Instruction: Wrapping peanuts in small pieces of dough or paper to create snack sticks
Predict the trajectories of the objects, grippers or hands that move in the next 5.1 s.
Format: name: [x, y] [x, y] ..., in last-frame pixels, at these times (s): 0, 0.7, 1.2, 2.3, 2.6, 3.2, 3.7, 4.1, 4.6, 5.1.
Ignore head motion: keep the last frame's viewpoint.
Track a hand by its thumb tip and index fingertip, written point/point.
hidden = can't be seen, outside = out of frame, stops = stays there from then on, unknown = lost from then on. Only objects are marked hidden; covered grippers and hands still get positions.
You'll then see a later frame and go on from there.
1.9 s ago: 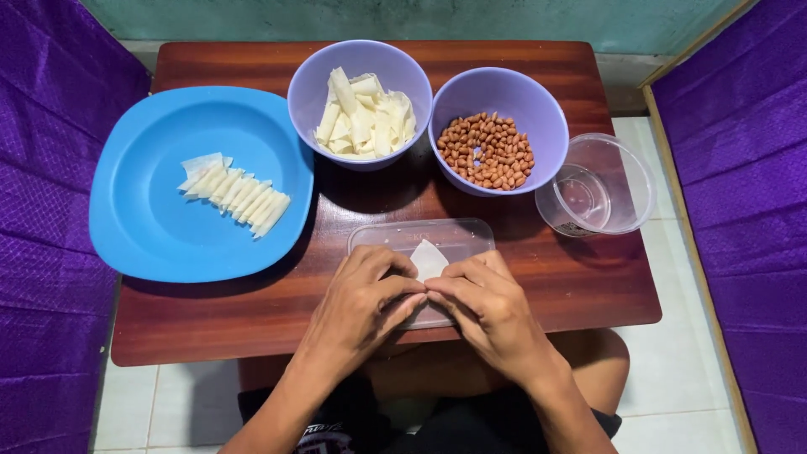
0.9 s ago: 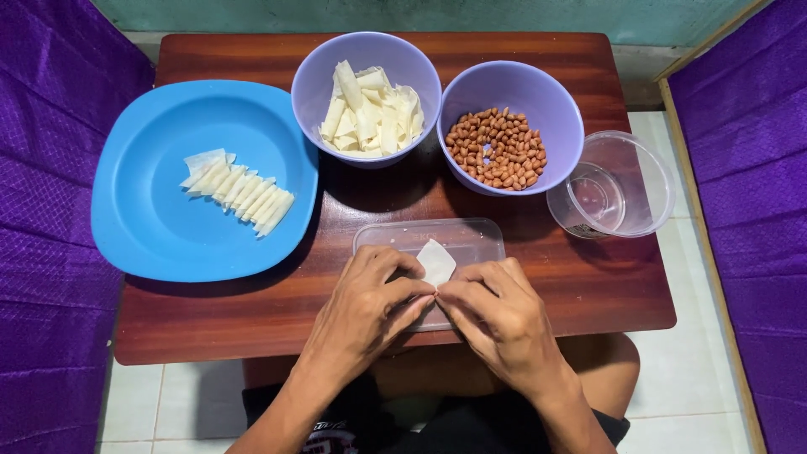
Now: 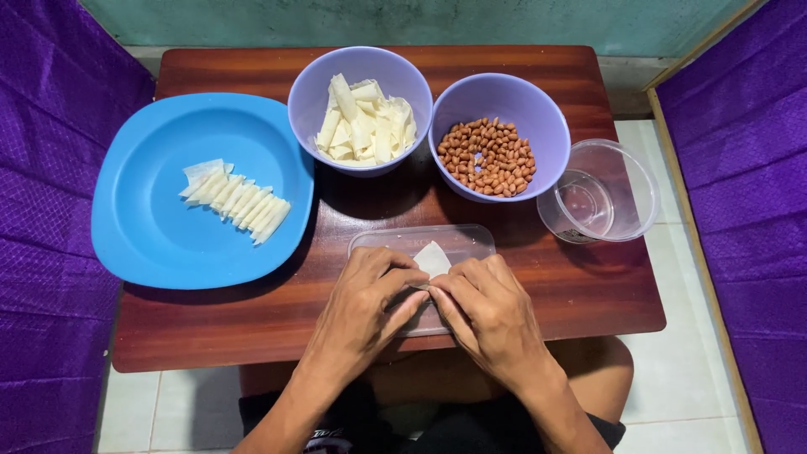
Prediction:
small white pastry wrapper: [431, 264] [433, 257] [433, 255] [430, 253] [422, 254] [412, 265] [409, 267] [404, 270] [398, 281] [406, 284]
left hand: [425, 296]/[425, 281] [423, 288]/[425, 275] [423, 285]/[423, 270] [425, 278]/[425, 269] [426, 282]/[428, 272] [404, 278]/[405, 270] [413, 285]/[411, 271] [412, 286]/[397, 282] [410, 304]/[413, 273] [394, 280]/[399, 272]
right hand: [437, 292]/[433, 282] [437, 287]/[432, 273] [439, 286]/[433, 268] [437, 277]/[435, 266] [438, 281]/[436, 273] [420, 279]/[408, 274] [421, 283]/[389, 284] [423, 286]/[406, 284] [410, 295]/[398, 297] [414, 290]/[398, 295]

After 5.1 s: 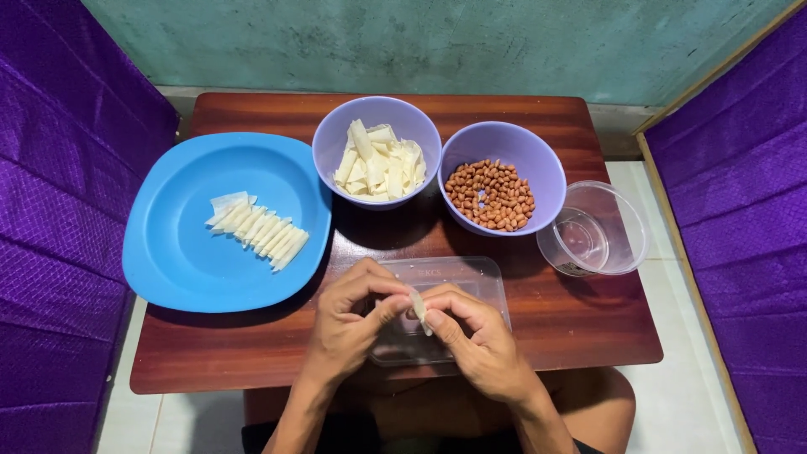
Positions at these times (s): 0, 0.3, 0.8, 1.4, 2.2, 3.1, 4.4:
small white pastry wrapper: [420, 310] [423, 306] [428, 310] [441, 300] [432, 305] [428, 310] [277, 270]
left hand: [410, 305]/[414, 299] [427, 319]/[422, 302] [408, 302]/[410, 297] [432, 318]/[418, 315] [429, 318]/[426, 309] [426, 314]/[428, 310] [191, 251]/[202, 241]
right hand: [428, 316]/[412, 320] [434, 315]/[414, 315] [433, 317]/[417, 317] [444, 307]/[427, 314] [437, 320]/[427, 311] [431, 322]/[420, 320] [283, 277]/[282, 277]

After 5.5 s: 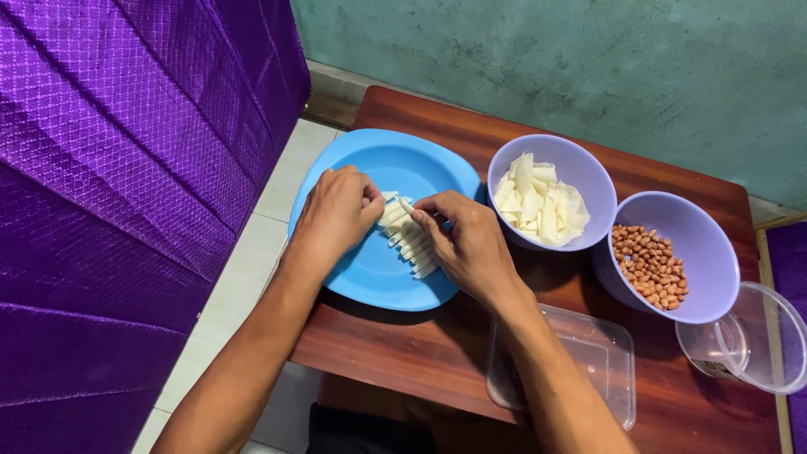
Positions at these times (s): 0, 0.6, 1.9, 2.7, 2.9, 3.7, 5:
small white pastry wrapper: [406, 207] [407, 207] [379, 197] [386, 208] stops
left hand: [374, 199]/[372, 210] [374, 200]/[374, 206] [370, 186]/[383, 172] [371, 191]/[381, 178] [371, 193]/[381, 178] [512, 213]/[534, 198] [541, 216]/[563, 202]
right hand: [419, 212]/[413, 213] [420, 213]/[414, 214] [393, 185]/[404, 194] [460, 216]/[429, 203] [490, 247]/[455, 218] [592, 237]/[578, 221] [539, 229]/[543, 219]

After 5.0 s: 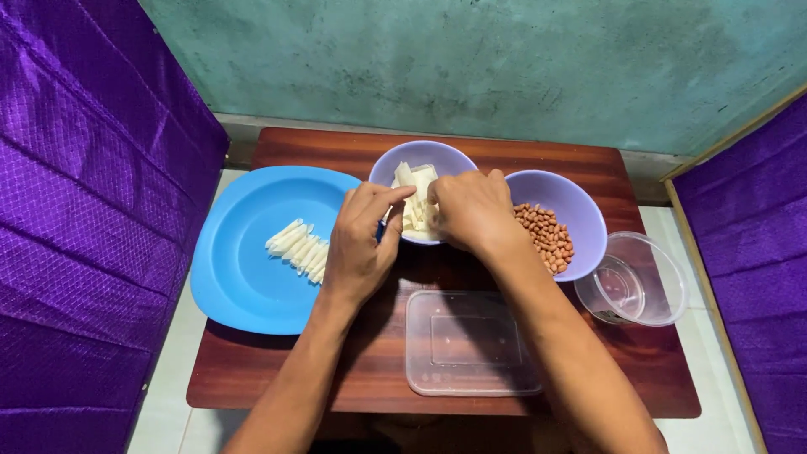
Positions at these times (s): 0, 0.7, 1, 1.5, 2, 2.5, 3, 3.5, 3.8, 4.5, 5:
small white pastry wrapper: [431, 212] [454, 251] [467, 281] [471, 306] [479, 315] [484, 328] stops
left hand: [403, 207]/[416, 190] [442, 248]/[450, 207] [464, 286]/[464, 237] [469, 312]/[483, 302] [476, 319]/[483, 287] [481, 331]/[494, 315] [481, 331]/[485, 324] [479, 330]/[480, 324] [475, 331]/[476, 325] [478, 331]/[484, 319] [474, 322]/[489, 310]
right hand: [433, 219]/[437, 208] [463, 267]/[452, 226] [486, 290]/[493, 262] [502, 318]/[491, 302] [501, 332]/[516, 291] [501, 335]/[500, 320] [499, 339]/[497, 316] [504, 332]/[500, 320] [501, 334]/[497, 321] [501, 334]/[496, 324] [510, 341]/[502, 328]

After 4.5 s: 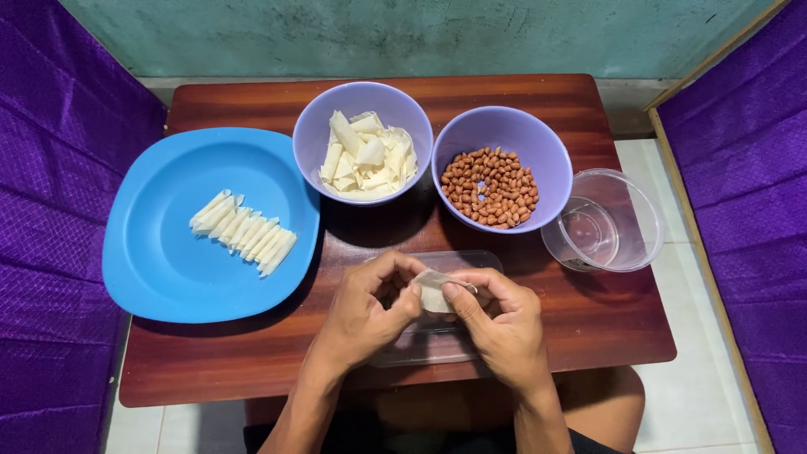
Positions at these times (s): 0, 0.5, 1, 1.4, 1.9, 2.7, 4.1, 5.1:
left hand: [420, 295]/[428, 281] [416, 286]/[433, 271] [422, 288]/[435, 275] [416, 310]/[427, 297] [417, 334]/[415, 320] [416, 235]/[423, 208] [435, 171]/[454, 155] [437, 177]/[454, 158]
right hand: [449, 295]/[444, 284] [458, 302]/[448, 289] [448, 311]/[440, 281] [476, 291]/[460, 262] [449, 327]/[439, 302] [511, 241]/[498, 209] [479, 184]/[477, 172] [485, 182]/[481, 176]

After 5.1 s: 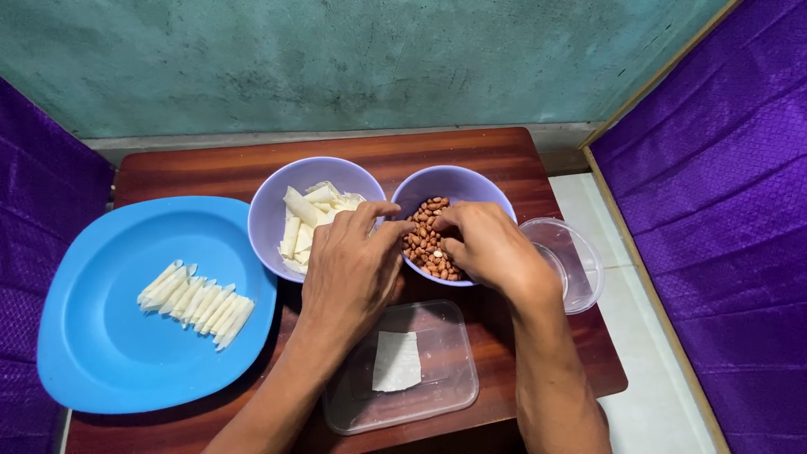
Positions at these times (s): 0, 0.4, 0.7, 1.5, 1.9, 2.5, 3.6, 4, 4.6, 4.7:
small white pastry wrapper: [396, 362] [396, 362] [396, 362] [396, 362] [396, 362] [405, 350] [403, 355] [405, 352] stops
left hand: [397, 247]/[413, 228] [396, 247]/[411, 228] [398, 249]/[411, 231] [401, 249]/[412, 235] [393, 336]/[398, 324] [408, 399]/[402, 390] [413, 407]/[410, 376] [398, 394]/[401, 388] [396, 384]/[400, 380] [398, 386]/[401, 378]
right hand: [445, 244]/[442, 237] [440, 248]/[441, 245] [444, 226]/[440, 229] [434, 220]/[430, 223] [441, 372]/[430, 362] [430, 408]/[424, 384] [438, 392]/[432, 373] [429, 388]/[424, 383] [421, 385]/[413, 383] [417, 384]/[412, 382]

